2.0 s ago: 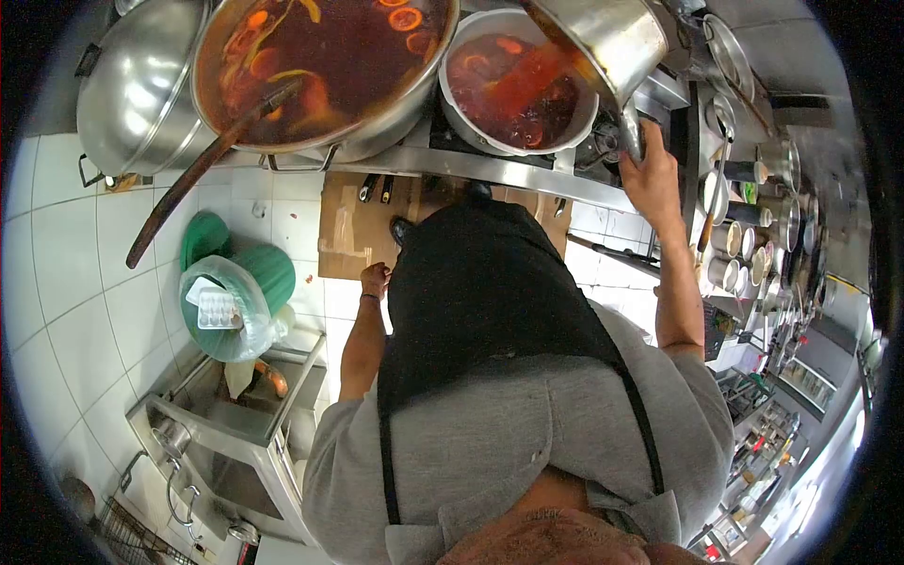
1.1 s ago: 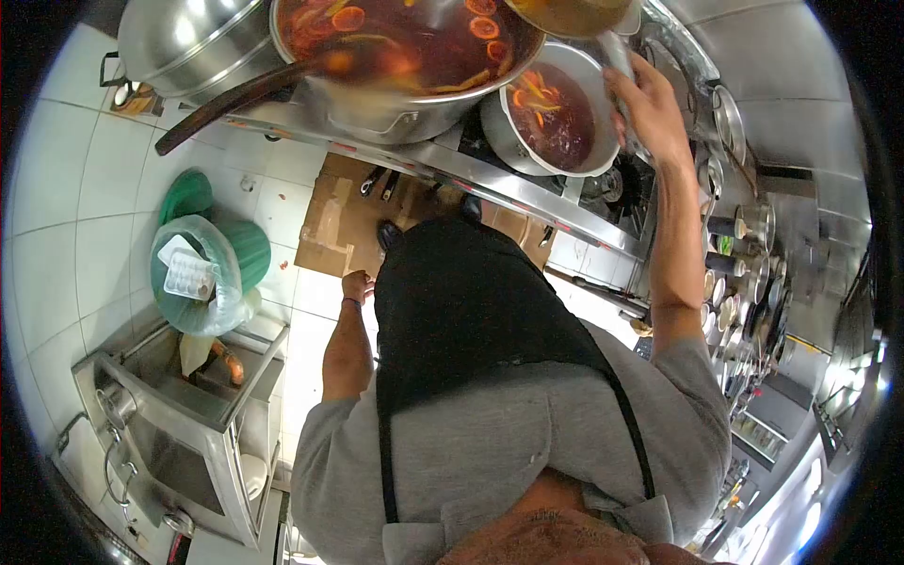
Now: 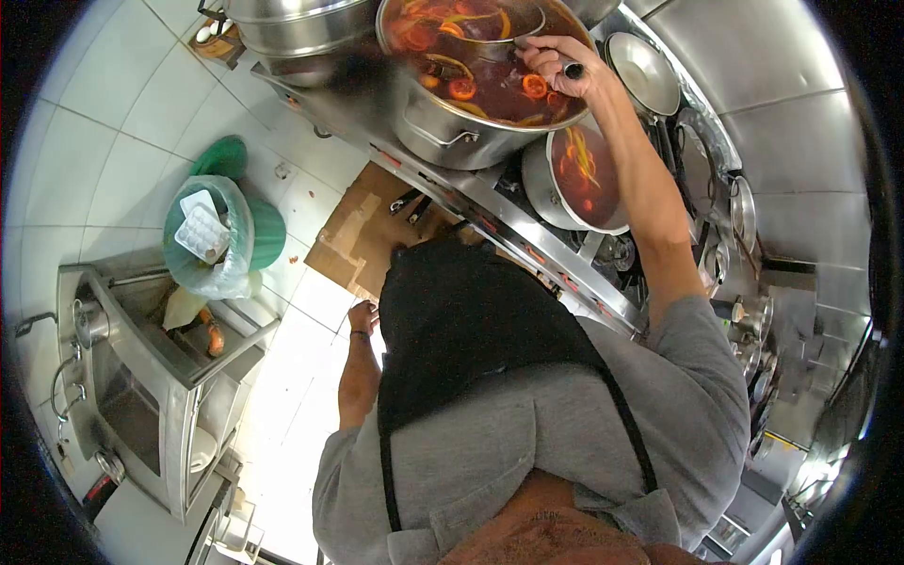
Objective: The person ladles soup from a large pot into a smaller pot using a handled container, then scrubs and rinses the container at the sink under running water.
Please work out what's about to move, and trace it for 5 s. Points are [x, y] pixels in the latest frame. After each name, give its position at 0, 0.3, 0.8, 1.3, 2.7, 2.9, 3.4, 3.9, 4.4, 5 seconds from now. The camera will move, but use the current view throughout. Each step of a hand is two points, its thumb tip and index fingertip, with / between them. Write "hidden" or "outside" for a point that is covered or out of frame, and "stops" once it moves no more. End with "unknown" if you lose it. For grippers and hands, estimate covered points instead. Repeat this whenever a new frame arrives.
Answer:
metal saucepan with handle: [497, 25] [511, 21] [602, 46] [680, 135] [681, 161] [699, 169] [674, 153] [595, 51] [551, 48] [648, 51]
left hand: [370, 304]/[374, 302] [377, 309]/[380, 311] [383, 300]/[385, 305] [394, 274]/[396, 281] [397, 267]/[396, 274] [397, 272]/[395, 275] [397, 271]/[395, 275] [391, 281]/[391, 284] [395, 303]/[395, 307] [383, 281]/[384, 284]
right hand: [529, 39]/[524, 49] [551, 52]/[553, 58] [661, 94]/[640, 89] [715, 200]/[708, 208] [677, 238]/[686, 220] [683, 237]/[701, 215] [669, 227]/[675, 209] [633, 129]/[634, 114] [592, 104]/[596, 112] [707, 119]/[704, 132]

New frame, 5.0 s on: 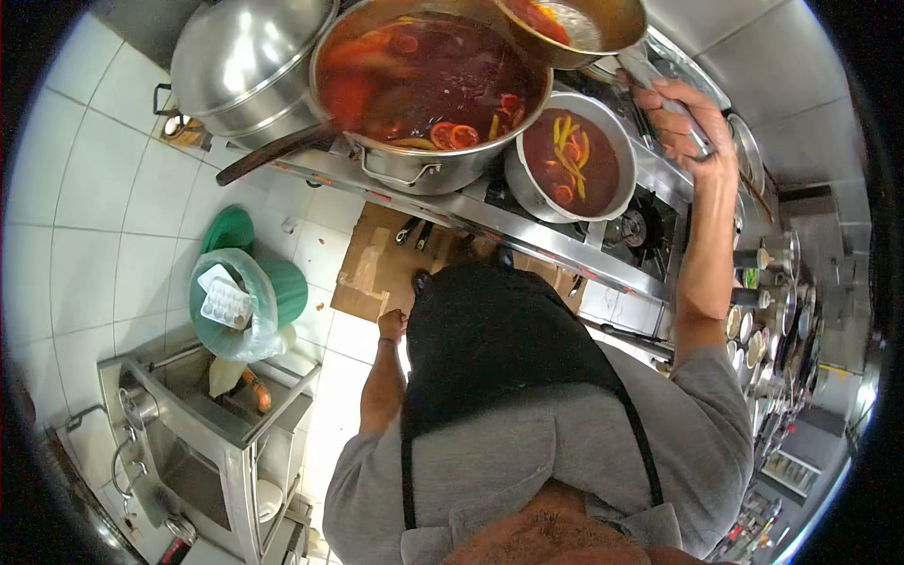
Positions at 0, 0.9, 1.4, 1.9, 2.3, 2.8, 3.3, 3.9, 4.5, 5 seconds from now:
metal saucepan with handle: [572, 28] [668, 123] [642, 135] [648, 152] [643, 142] [639, 149] [670, 138] [236, 470] [198, 557] [180, 520]
left hand: [402, 314]/[403, 316] [365, 327]/[371, 327] outside/[332, 521] [613, 98]/[577, 108] [590, 86]/[564, 103] [611, 170]/[543, 187] [554, 391]/[555, 383] [295, 476]/[293, 450] [212, 541]/[213, 538] [200, 518]/[201, 518]
right hand: [659, 82]/[660, 98] [673, 220]/[688, 191] [644, 225]/[649, 197] [651, 229]/[651, 202] [643, 231]/[644, 202] [637, 232]/[635, 212] [655, 248]/[639, 236] [311, 462]/[310, 461] [229, 508]/[230, 508] [144, 460]/[139, 458]

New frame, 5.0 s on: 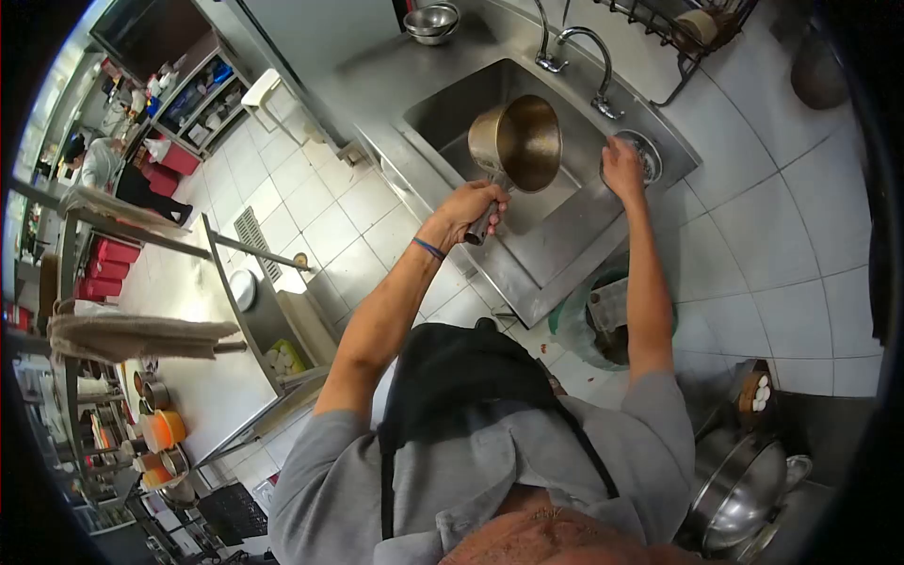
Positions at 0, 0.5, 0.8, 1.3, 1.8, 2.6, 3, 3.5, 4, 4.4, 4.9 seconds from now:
metal saucepan with handle: [517, 143] [481, 112] [479, 106] [507, 113] [532, 122] [529, 120] [502, 106] [507, 121] [502, 110] [504, 110] [490, 123]
left hand: [505, 195]/[502, 197] [470, 157]/[470, 157] [458, 139]/[458, 142] [488, 141]/[485, 141] [513, 130]/[515, 135] [510, 137]/[513, 141] [483, 145]/[481, 135] [509, 164]/[505, 166] [496, 154]/[495, 153] [489, 155]/[491, 154] [493, 141]/[493, 146]
right hand: [607, 150]/[611, 137] [615, 119]/[620, 107] [606, 125]/[613, 121] [595, 132]/[605, 121] [599, 157]/[604, 152] [643, 158]/[644, 143] [637, 161]/[641, 148] [511, 108]/[518, 99] [525, 104]/[528, 96] [536, 102]/[539, 104] [564, 109]/[574, 120]

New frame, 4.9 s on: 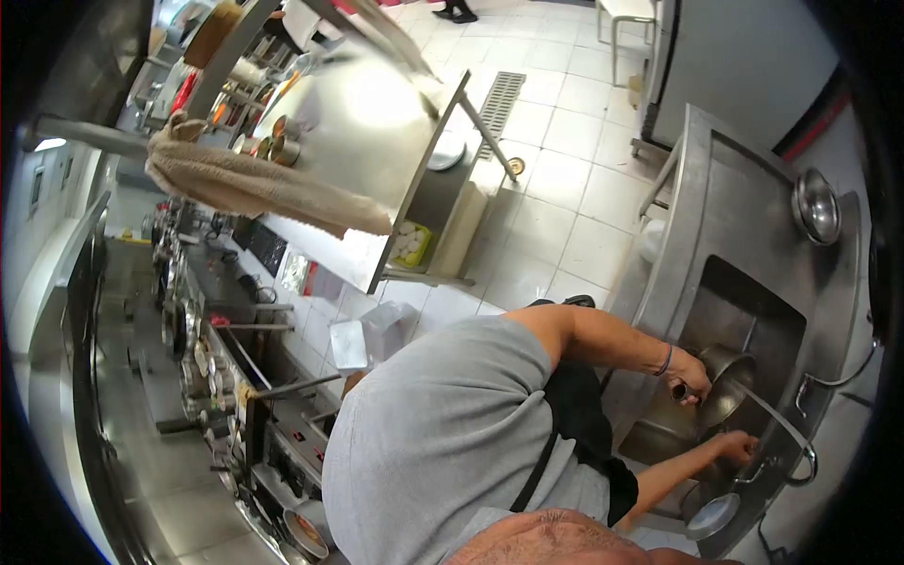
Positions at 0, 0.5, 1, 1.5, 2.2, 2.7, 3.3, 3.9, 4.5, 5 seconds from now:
metal saucepan with handle: [722, 387] [736, 383] [733, 383] [734, 397] [755, 366] [745, 368] [743, 404] [739, 416] [752, 393] [726, 421]
steel wool scourer: hidden hidden hidden hidden [757, 376] [751, 388] [732, 425] [723, 411] [712, 395] [718, 518]
left hand: [703, 398]/[697, 402] [689, 423]/[691, 422] [671, 403]/[683, 403] [683, 402]/[692, 392] [710, 363]/[720, 350] [697, 369]/[708, 355] [698, 396]/[695, 391] [695, 407]/[693, 403] [706, 390]/[705, 387] [702, 408]/[699, 402]
right hand: [756, 428]/[750, 434] [746, 406]/[743, 413] [714, 399]/[720, 390] [708, 373]/[712, 372] [747, 384]/[757, 385] [745, 391]/[754, 391] [738, 426]/[738, 428] [705, 392]/[713, 377] [709, 405]/[717, 397] [714, 517]/[724, 521]

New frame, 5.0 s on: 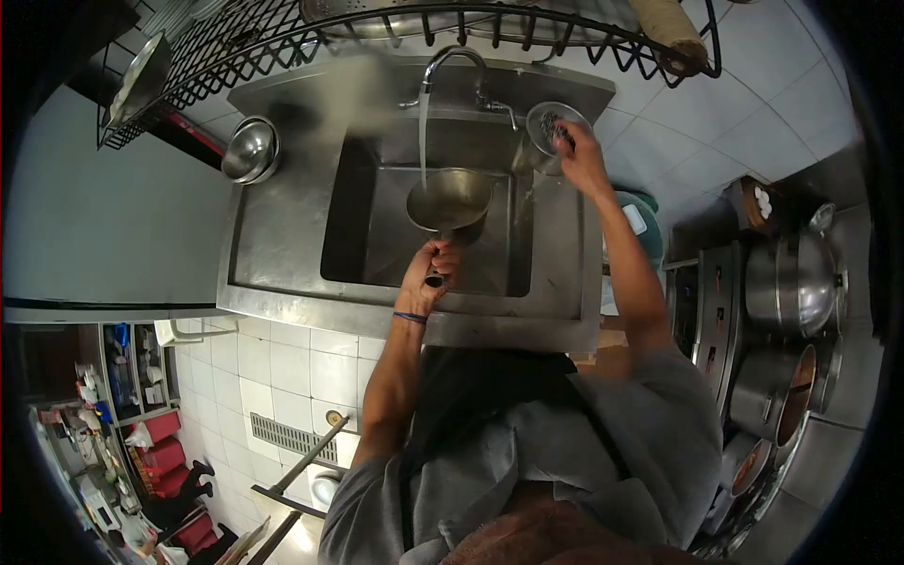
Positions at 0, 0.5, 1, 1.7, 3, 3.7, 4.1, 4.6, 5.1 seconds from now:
metal saucepan with handle: [449, 203] [415, 187] [411, 191] [380, 201] [447, 266] [398, 268] [477, 297] [639, 390] [675, 498]
faucet lever handle: [510, 113] [510, 113] [510, 113] [501, 105] [502, 96] [502, 96] [502, 96] [502, 96] hidden
left hand: [445, 243]/[439, 251] [414, 253]/[400, 235] [415, 267]/[416, 265] [405, 261]/[395, 255] [431, 342]/[417, 312] [425, 366]/[420, 345] [471, 392]/[470, 356] [584, 449]/[585, 428] [650, 513]/[646, 501]
right hand: [554, 144]/[555, 125] [411, 184]/[410, 151] [437, 132]/[430, 148] [505, 115]/[510, 104] [506, 160]/[498, 148] [565, 327]/[570, 321] [588, 412]/[593, 408] [593, 465]/[599, 459] [559, 523]/[558, 523]

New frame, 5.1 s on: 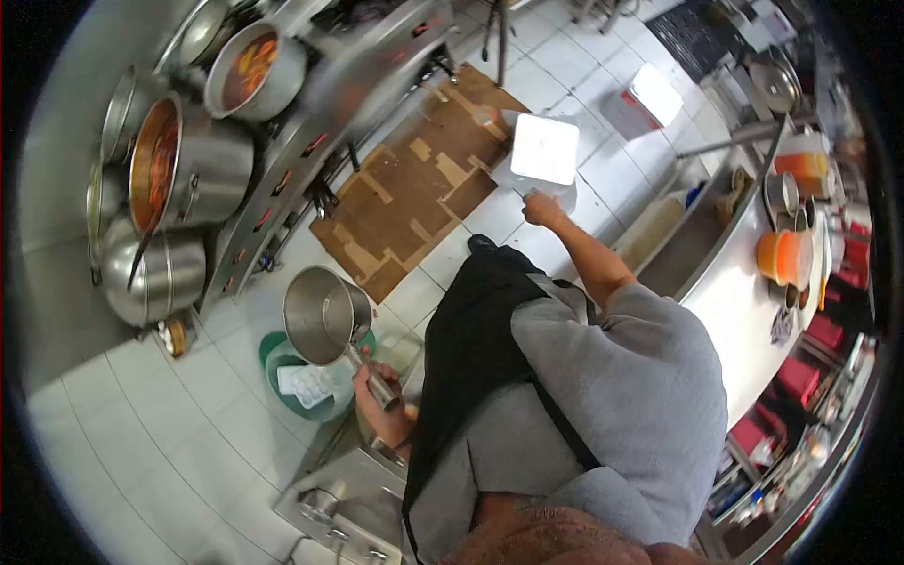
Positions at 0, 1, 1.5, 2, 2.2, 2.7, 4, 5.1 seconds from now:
metal saucepan with handle: [325, 315] [384, 35] [431, 20] [456, 21] [453, 19] [501, 13] hidden outside
left hand: [364, 369]/[368, 348] [366, 83]/[379, 87] [396, 57]/[409, 63] [421, 58]/[433, 66] [420, 56]/[432, 64] [437, 43]/[451, 48] outside outside
right hand: [524, 214]/[527, 204] [683, 261]/[711, 266] [681, 302]/[709, 288] [683, 294]/[711, 282] [683, 297]/[711, 283] [681, 301]/[708, 285] [689, 294]/[709, 288] [678, 90]/[683, 97]

